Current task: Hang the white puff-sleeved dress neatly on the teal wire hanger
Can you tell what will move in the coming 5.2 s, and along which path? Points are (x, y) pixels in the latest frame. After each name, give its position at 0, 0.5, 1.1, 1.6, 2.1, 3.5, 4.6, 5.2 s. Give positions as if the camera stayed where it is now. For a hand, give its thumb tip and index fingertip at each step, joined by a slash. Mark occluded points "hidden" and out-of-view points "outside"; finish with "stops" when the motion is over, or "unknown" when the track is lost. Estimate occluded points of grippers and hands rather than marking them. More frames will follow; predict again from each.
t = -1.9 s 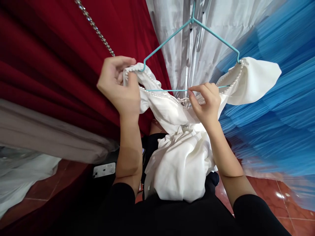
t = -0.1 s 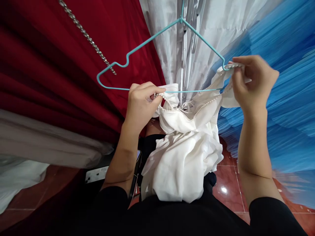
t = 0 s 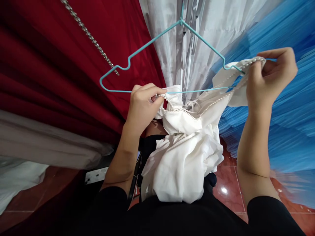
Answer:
white puff-sleeved dress: (184, 138) (183, 140) (179, 140) (175, 140) (173, 139) (181, 137) (179, 137) (177, 136)
teal wire hanger: (180, 59) (184, 58) (185, 60) (187, 59) (187, 60) (183, 61) (184, 59) (187, 58)
left hand: (160, 96)/(168, 95) (165, 97)/(172, 95) (151, 112)/(150, 111) (89, 76)/(81, 80) (99, 62)/(100, 55) (174, 96)/(186, 97) (172, 88)/(178, 91) (106, 76)/(95, 66)
right hand: (259, 63)/(256, 59) (199, 104)/(200, 102) (196, 93)/(191, 91) (196, 96)/(192, 95) (196, 95)/(192, 95) (247, 94)/(250, 92) (185, 96)/(178, 91) (191, 95)/(183, 93)

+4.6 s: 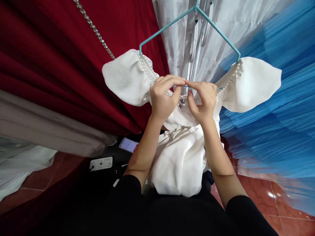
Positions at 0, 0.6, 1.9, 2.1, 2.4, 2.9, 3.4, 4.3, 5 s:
teal wire hanger: (193, 52) (196, 52) (186, 51) (192, 52) (197, 52) (190, 52) (193, 51) (195, 52) (199, 53)
left hand: (178, 83)/(184, 87) (112, 68)/(102, 56) (166, 98)/(170, 100) (171, 90)/(179, 85) (174, 94)/(182, 90) (169, 90)/(175, 92) (175, 92)/(182, 93) (105, 71)/(100, 70) (140, 56)/(142, 36)
right hand: (191, 93)/(184, 87) (198, 91)/(189, 89) (190, 93)/(181, 89) (191, 94)/(183, 90) (227, 79)/(233, 65) (264, 63)/(265, 53) (207, 98)/(202, 95) (204, 89)/(200, 88) (205, 91)/(200, 91)

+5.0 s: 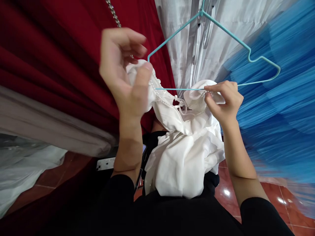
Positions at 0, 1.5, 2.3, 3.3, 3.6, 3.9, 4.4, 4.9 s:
teal wire hanger: (202, 54) (195, 54) (197, 53) (199, 54) (195, 55) stops
left hand: (145, 59)/(147, 40) (182, 92)/(193, 95) (183, 93)/(195, 95) (130, 64)/(123, 55) (143, 71)/(141, 65) (172, 98)/(174, 98) (178, 90)/(183, 90) (177, 90)/(184, 92)
right hand: (208, 91)/(203, 91) (251, 70)/(254, 72) (279, 70)/(273, 74) (197, 93)/(189, 88) (193, 96)/(186, 89) (192, 94)/(184, 86) (226, 77)/(237, 61) (278, 58)/(277, 48)

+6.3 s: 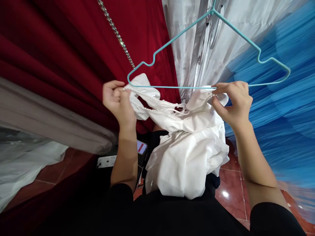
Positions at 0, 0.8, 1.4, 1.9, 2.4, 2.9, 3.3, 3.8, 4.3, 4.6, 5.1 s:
white puff-sleeved dress: (185, 135) (187, 135) (190, 135) (192, 134) (193, 135) (189, 133) (188, 133) (189, 133) (187, 133) (188, 133) (191, 134)
teal wire hanger: (209, 52) (209, 53) (203, 54) (201, 54) (202, 55) (206, 51) stops
left hand: (116, 85)/(122, 85) (184, 63)/(180, 62) (187, 91)/(199, 95) (187, 93)/(199, 96) (187, 91)/(198, 94) (149, 74)/(150, 56) (117, 70)/(121, 56) (118, 77)/(119, 66) (129, 75)/(126, 68) (130, 86)/(130, 78) (177, 88)/(176, 89)
right hand: (213, 96)/(212, 95) (207, 100)/(208, 100) (261, 98)/(260, 101) (264, 63)/(270, 68) (203, 89)/(200, 83) (199, 94)/(192, 85) (200, 94)/(193, 86) (201, 95)/(193, 86) (201, 94)/(194, 85) (200, 96)/(192, 85) (198, 96)/(191, 86)

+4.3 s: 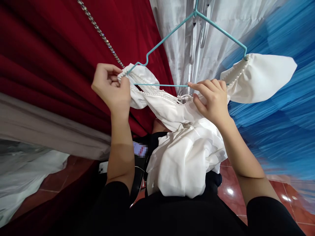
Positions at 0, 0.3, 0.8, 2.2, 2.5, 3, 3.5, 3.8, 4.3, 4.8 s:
left hand: (123, 80)/(119, 73) (124, 90)/(124, 82) (170, 89)/(170, 90) (173, 90)/(179, 91) (147, 101)/(146, 98) (132, 56)/(119, 54) (188, 91)/(198, 91) (183, 92)/(196, 93) stops
right hand: (195, 94)/(188, 85) (194, 95)/(186, 85) (192, 96)/(185, 86) (203, 89)/(199, 88) (206, 89)/(202, 89) (206, 90)/(204, 91) (205, 93)/(202, 92) (243, 97)/(243, 93) (282, 54)/(288, 49) (252, 57)/(251, 58)

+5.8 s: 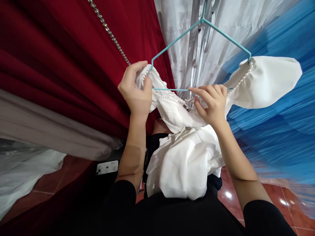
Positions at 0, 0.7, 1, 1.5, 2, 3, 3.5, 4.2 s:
white puff-sleeved dress: (187, 135) (187, 138) (191, 136) (193, 137) (194, 140) (182, 138) (184, 138) (190, 136)
teal wire hanger: (202, 56) (195, 58) (195, 57) (192, 57) (201, 57) (204, 58) (204, 57) (195, 61)
left hand: (146, 70)/(145, 63) (172, 104)/(177, 104) (176, 94)/(183, 90) (175, 92)/(182, 94) (182, 94)/(188, 95) (146, 82)/(137, 84) (171, 59)/(169, 60) (188, 95)/(199, 98)
right hand: (197, 97)/(188, 89) (192, 98)/(183, 89) (213, 92)/(216, 74) (270, 71)/(265, 59) (224, 110)/(222, 105) (209, 94)/(203, 92) (206, 96)/(199, 89) (271, 94)/(275, 95)

